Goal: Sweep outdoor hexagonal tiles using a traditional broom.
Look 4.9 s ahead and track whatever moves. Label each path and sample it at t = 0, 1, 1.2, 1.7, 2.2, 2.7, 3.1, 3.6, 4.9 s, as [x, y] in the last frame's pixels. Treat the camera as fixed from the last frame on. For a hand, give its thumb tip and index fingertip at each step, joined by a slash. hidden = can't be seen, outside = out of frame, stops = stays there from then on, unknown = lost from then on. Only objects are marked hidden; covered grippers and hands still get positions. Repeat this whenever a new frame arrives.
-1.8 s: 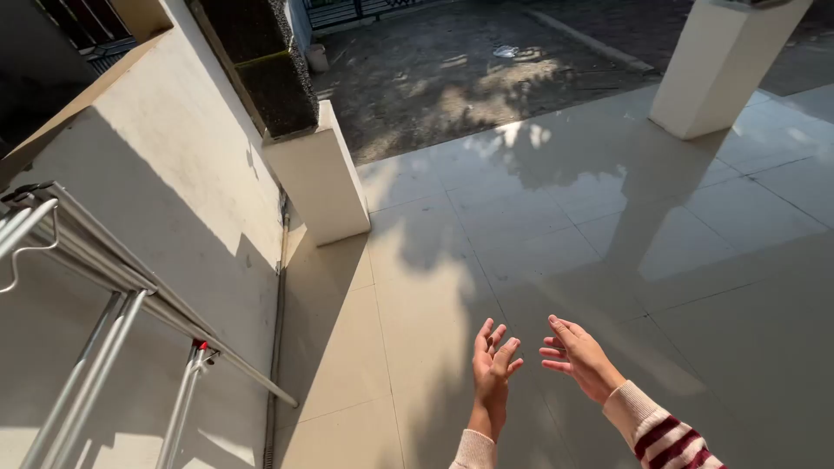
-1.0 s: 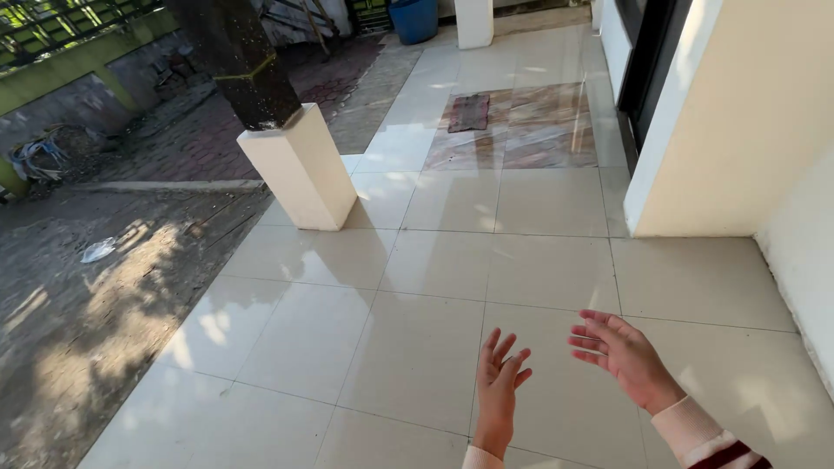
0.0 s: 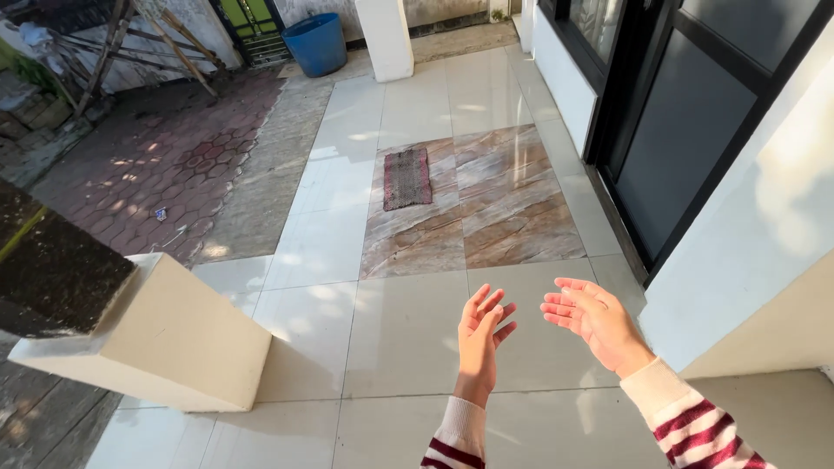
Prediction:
left hand: [496, 309]/[488, 286] [437, 49]/[437, 49] [437, 20]/[441, 23] outside outside outside outside outside outside
right hand: [570, 290]/[557, 284] [476, 34]/[473, 37] [483, 9]/[481, 12] outside outside outside outside outside outside

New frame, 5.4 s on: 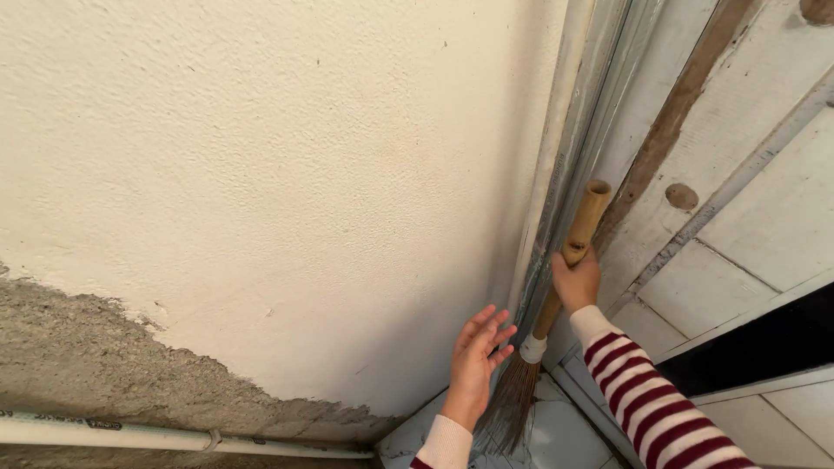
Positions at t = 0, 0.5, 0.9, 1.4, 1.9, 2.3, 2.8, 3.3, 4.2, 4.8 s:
stick broom with bamboo handle: [547, 317] outside outside outside outside outside outside hidden hidden hidden
left hand: [491, 323]/[495, 307] outside/[423, 441] outside outside outside outside outside unknown
right hand: [556, 253]/[568, 246] outside outside outside outside outside outside unknown

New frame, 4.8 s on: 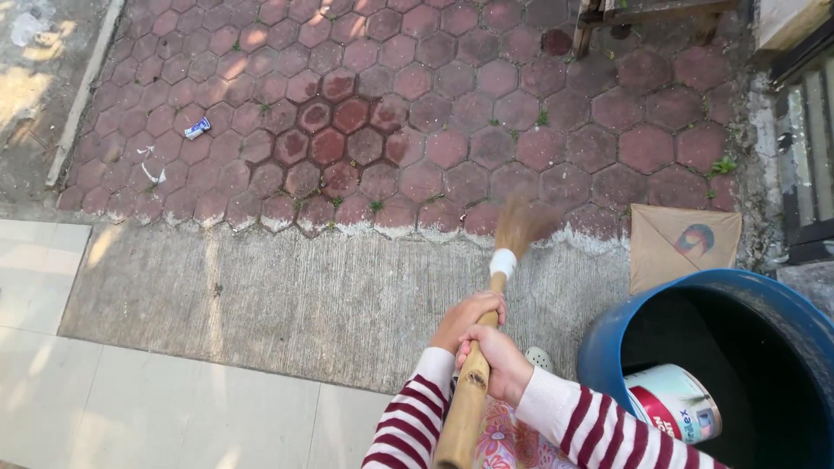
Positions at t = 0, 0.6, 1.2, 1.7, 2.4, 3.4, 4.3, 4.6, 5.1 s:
stick broom with bamboo handle: [493, 306] [440, 196] [422, 167] [508, 110] outside outside outside outside outside
left hand: [497, 320]/[498, 319] [430, 217]/[440, 202] [411, 172]/[428, 147] [441, 100]/[460, 77] [402, 9]/outside outside outside outside outside
right hand: [460, 332]/[466, 337] [440, 248]/[449, 246] [437, 210]/[441, 198] [500, 139]/[507, 137] [448, 33]/[459, 28] outside outside outside outside

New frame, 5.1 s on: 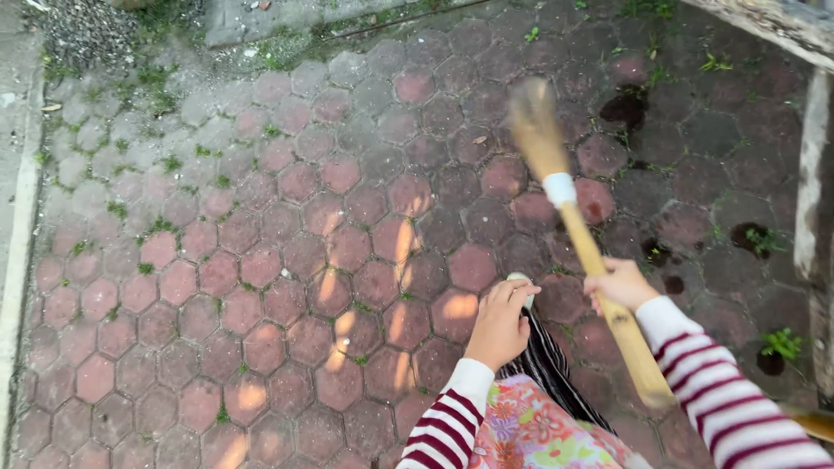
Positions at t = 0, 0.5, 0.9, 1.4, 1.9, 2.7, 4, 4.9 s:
stick broom with bamboo handle: [581, 241] [467, 189] [554, 101] [398, 79] outside outside outside outside
left hand: [520, 322]/[533, 289] [510, 209]/[515, 177] [530, 130]/[539, 92] [422, 95]/[428, 71] [499, 13]/[504, 2] outside outside outside
right hand: [586, 286]/[585, 269] [523, 229]/[510, 224] [560, 130]/[559, 130] [432, 103]/[429, 105] [488, 28]/[490, 33] outside outside outside

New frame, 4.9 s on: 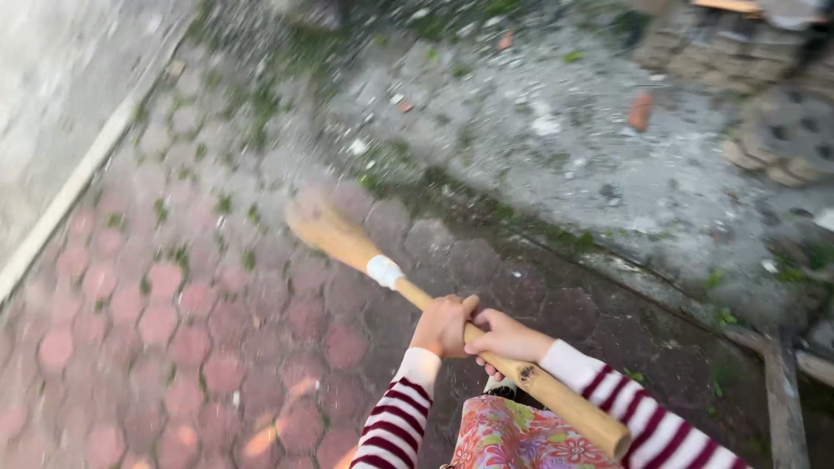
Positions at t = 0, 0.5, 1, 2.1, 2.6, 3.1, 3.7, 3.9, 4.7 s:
stick broom with bamboo handle: [427, 304] [766, 309] outside outside outside outside outside outside outside
left hand: [475, 339]/[469, 317] [770, 377]/[804, 368] outside outside outside outside outside outside outside
right hand: [469, 351]/[468, 334] [779, 405]/[768, 398] outside outside outside outside outside outside outside

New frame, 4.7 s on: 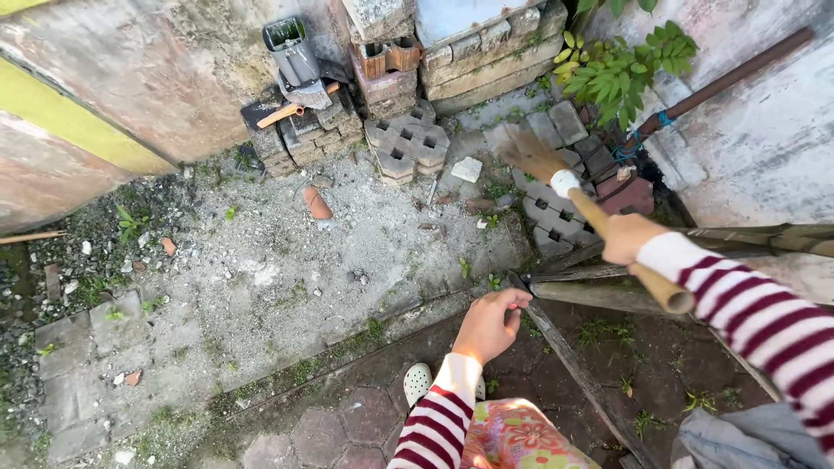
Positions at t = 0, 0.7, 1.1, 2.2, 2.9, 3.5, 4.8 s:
stick broom with bamboo handle: [590, 212] [532, 261] [569, 253] [472, 333] [410, 359] [342, 392] outside
left hand: [516, 312]/[527, 298] [507, 316]/[517, 302] [553, 331]/[563, 309] [556, 381]/[541, 359] [479, 400]/[469, 389] [411, 424]/[396, 411] outside
right hand: [621, 251]/[626, 243] [569, 295]/[570, 285] [602, 299]/[608, 287] [555, 415]/[537, 364] [464, 445]/[463, 416] [389, 452]/[401, 443] outside

